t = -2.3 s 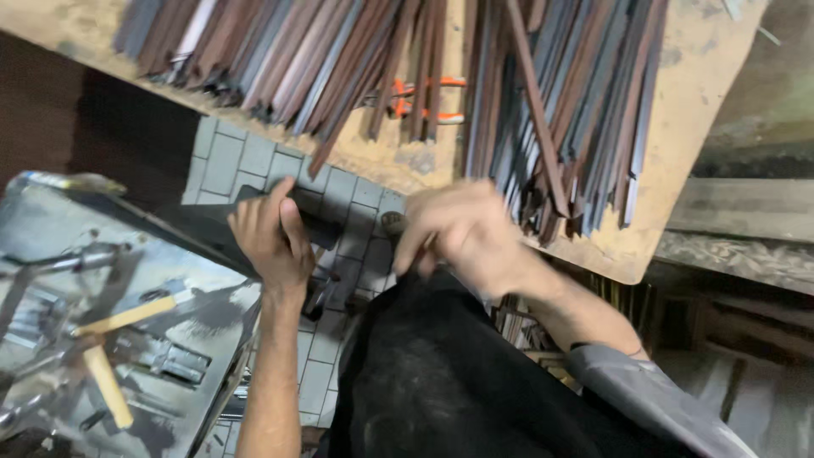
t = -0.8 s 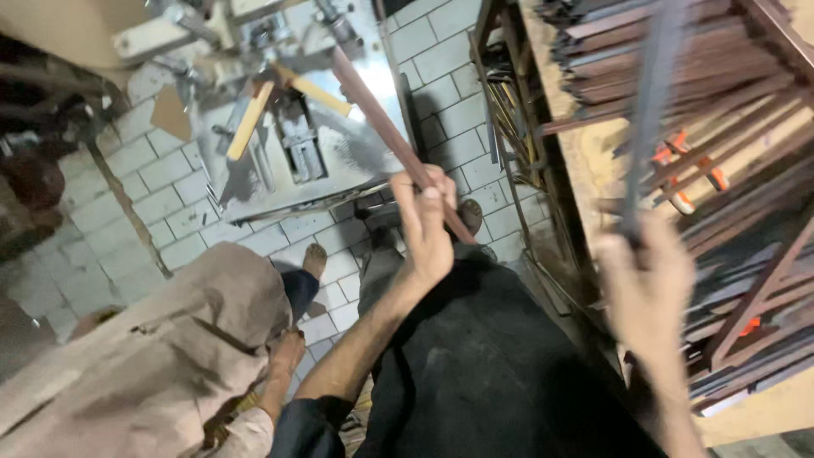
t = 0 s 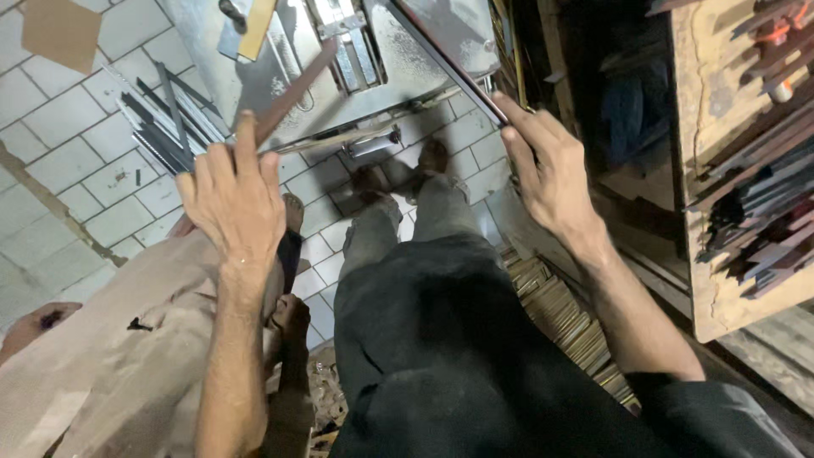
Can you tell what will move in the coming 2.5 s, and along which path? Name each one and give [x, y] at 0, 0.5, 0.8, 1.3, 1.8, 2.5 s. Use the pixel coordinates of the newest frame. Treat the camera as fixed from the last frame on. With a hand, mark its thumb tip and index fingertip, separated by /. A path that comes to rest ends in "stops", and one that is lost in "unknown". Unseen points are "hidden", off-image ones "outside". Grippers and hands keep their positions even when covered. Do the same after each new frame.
short brown frame moulding strip: [261, 131] [276, 83] [264, 49] stops
long brown frame moulding strip: [458, 74] [485, 74] [650, 125] [627, 116] [474, 155] [454, 31]
left hand: [276, 155]/[259, 123] [280, 111]/[267, 73] [277, 74]/[258, 41] [483, 232]/[476, 174] [378, 136]/[395, 114] [278, 48]/[255, 18]
right hand: [501, 137]/[498, 104] [479, 77]/[463, 42] [689, 88]/[667, 87] [576, 134]/[591, 123] [445, 162]/[430, 131] [440, 36]/[427, 2]

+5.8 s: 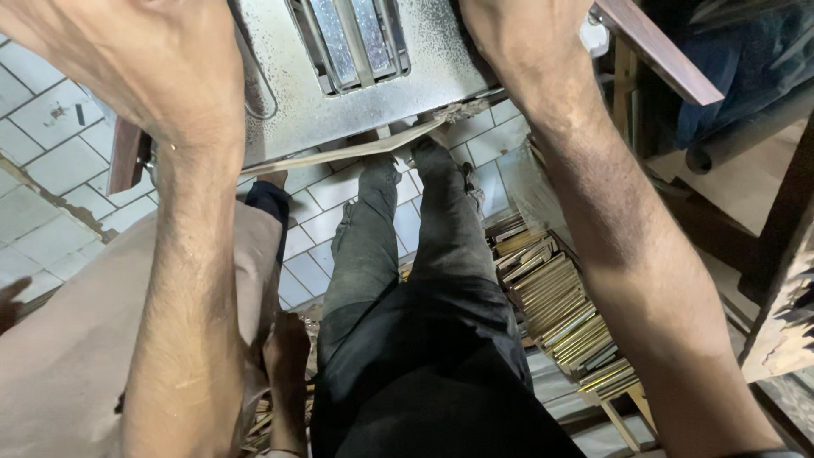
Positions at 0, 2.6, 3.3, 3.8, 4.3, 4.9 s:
short brown frame moulding strip: [137, 108] outside outside outside [263, 134] [279, 283]
long brown frame moulding strip: hidden outside outside outside [509, 72] outside
left hand: outside outside outside outside [276, 141]/[233, 126] unknown

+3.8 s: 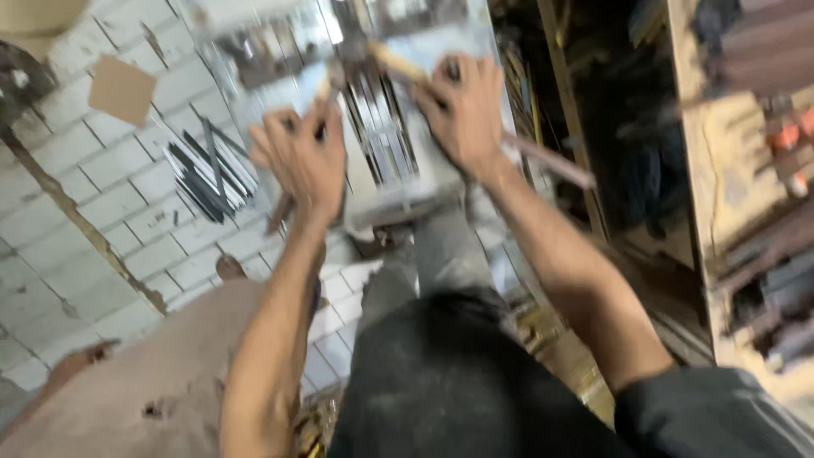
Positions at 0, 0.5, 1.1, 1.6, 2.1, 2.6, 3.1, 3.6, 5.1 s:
short brown frame moulding strip: [312, 140] [343, 218] [380, 244] [514, 244] [531, 236] [390, 359] [319, 422] [308, 379] [315, 327]
long brown frame moulding strip: [477, 121] [473, 181] [588, 359] [685, 358] [720, 340] [524, 279] [345, 228] [299, 220] [281, 190]
left hand: [338, 112]/[323, 104] [352, 220]/[334, 212] [458, 388]/[454, 430] [528, 372]/[537, 421] [569, 399]/[579, 435] [511, 399]/[520, 416] [348, 248]/[321, 220] [293, 240]/[299, 203] [290, 198]/[278, 179]
right hand: [413, 95]/[419, 80] [537, 212]/[541, 186] [666, 290]/[691, 288] [806, 307]/[808, 319] [811, 258]/outside [663, 260]/[658, 241] [529, 193]/[535, 167] [414, 84]/[418, 75] [396, 125]/[395, 115]

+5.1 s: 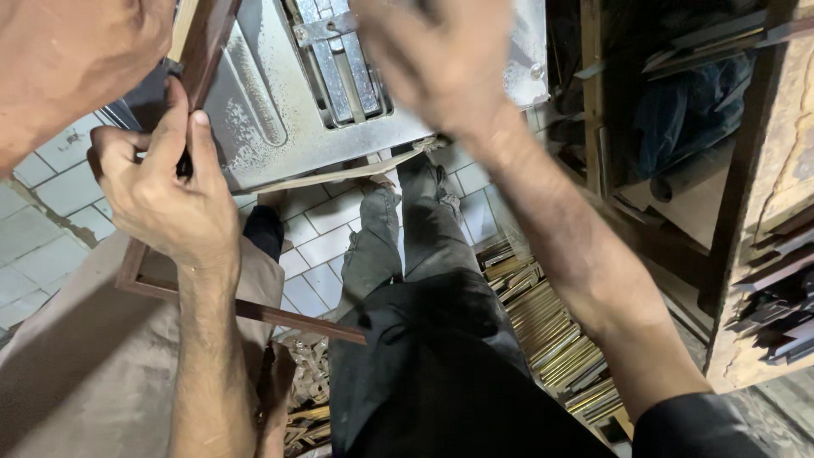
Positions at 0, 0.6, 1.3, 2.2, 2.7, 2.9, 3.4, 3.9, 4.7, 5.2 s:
short brown frame moulding strip: [248, 310] [253, 316] [264, 318] [261, 307] [260, 301] [258, 303] [251, 304] [254, 303] [252, 291] [251, 283]
long brown frame moulding strip: [184, 114] [179, 120] [174, 85] [172, 95] [171, 100] [185, 88] [191, 105] [188, 107] stops
L-shaped brown half frame: hidden hidden hidden hidden [675, 267] [487, 278] [458, 223] [462, 220] [468, 182] [472, 191]
left hand: [202, 128]/[177, 97] [201, 123]/[182, 86] [210, 31]/outside unknown
right hand: [359, 17]/outside [271, 60]/[263, 1] [265, 34]/outside unknown

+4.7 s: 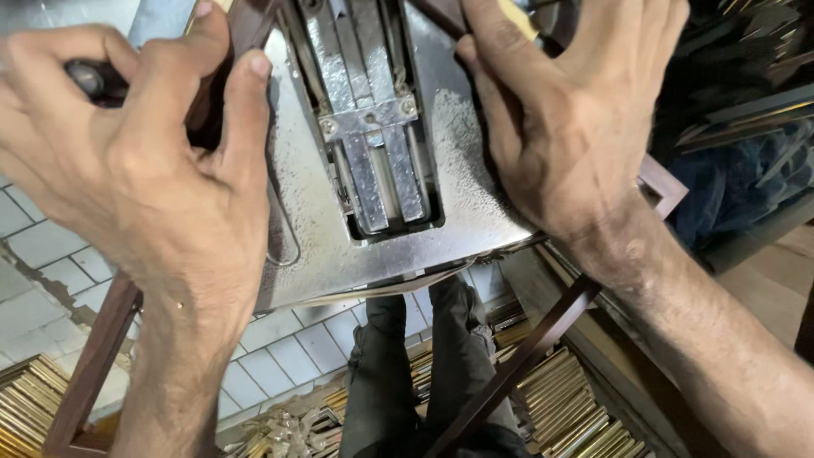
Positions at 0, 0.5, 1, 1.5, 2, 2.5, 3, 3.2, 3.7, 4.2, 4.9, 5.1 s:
short brown frame moulding strip: outside outside outside outside outside outside outside outside [271, 453] [324, 309] outside outside
long brown frame moulding strip: [159, 210] [163, 218] [184, 183] [181, 180] [184, 173] [188, 178] [203, 183] [194, 206] [193, 182] [257, 56] [206, 167] [139, 245]
L-shaped brown half frame: [553, 324] [556, 331] [531, 356] [513, 339] [520, 336] [524, 342] [526, 340] [531, 349] [519, 315] [512, 268] [314, 448] outside
left hand: [235, 129]/[217, 91] [255, 117]/[239, 59] [277, 68]/[239, 25] [285, 43]/outside [287, 55]/outside [278, 64]/outside [300, 71]/[246, 41] [305, 82]/[267, 64] [296, 73]/outside [432, 341]/[419, 316] outside outside
right hand: [488, 60]/outside [488, 77]/[478, 9] [465, 41]/outside [469, 23]/outside [477, 20]/outside [467, 15]/outside [461, 41]/outside [473, 64]/[450, 13] [472, 12]/outside [453, 9]/outside [356, 190]/[330, 130] [446, 333]/[441, 310]

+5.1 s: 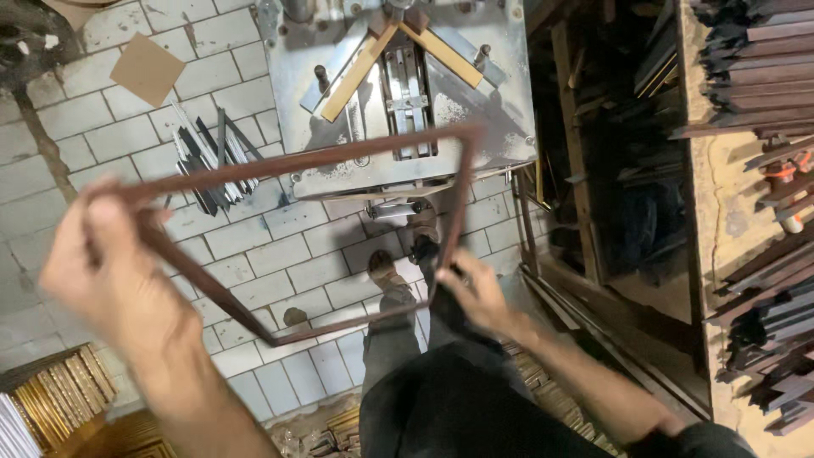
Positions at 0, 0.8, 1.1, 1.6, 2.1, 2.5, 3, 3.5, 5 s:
short brown frame moulding strip: [197, 276] [463, 146] [457, 137] [474, 117] [481, 104] [480, 102] [479, 99] [478, 97] hidden
long brown frame moulding strip: [293, 162] [466, 304] [469, 301] [477, 275] [487, 228] [487, 225] [488, 232] [483, 243] hidden
L-shaped brown half frame: [354, 322] [311, 188] [316, 180] [304, 161] [301, 156] [300, 159] [304, 153] [309, 144] [487, 98]
left hand: [139, 215]/[155, 199] [406, 97]/[396, 81] [385, 94]/[377, 87] [347, 126]/[338, 110] [349, 118]/[341, 85] [351, 112]/[343, 84] [354, 107]/[348, 82] [361, 94]/[348, 71] unknown
right hand: [436, 271]/[434, 261] [510, 297]/[510, 297] [448, 140]/[448, 109] [457, 110]/[458, 87] [458, 97]/[457, 90] [466, 103]/[464, 99] [461, 99]/[460, 100] [441, 86]/[447, 64] [510, 324]/[509, 311]

